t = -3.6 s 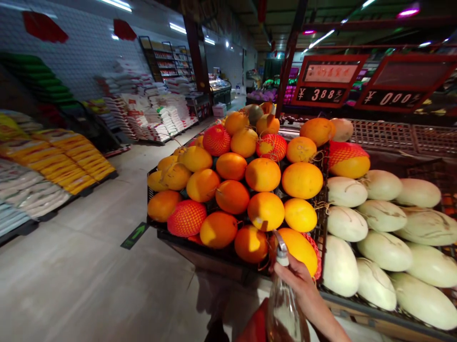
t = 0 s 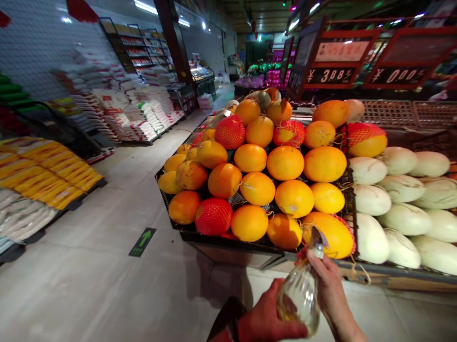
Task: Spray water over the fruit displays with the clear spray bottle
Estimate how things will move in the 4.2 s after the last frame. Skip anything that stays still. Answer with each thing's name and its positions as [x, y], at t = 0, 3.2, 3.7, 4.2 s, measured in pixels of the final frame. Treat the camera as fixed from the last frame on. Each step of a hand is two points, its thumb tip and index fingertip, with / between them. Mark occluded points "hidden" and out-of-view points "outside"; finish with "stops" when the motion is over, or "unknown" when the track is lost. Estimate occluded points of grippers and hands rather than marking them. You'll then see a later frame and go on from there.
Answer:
clear spray bottle: [301, 290] [199, 215] [200, 230] [194, 241]
right hand: [306, 252]/[303, 255] [197, 203]/[203, 196] [197, 211]/[201, 211] [189, 221]/[195, 222]

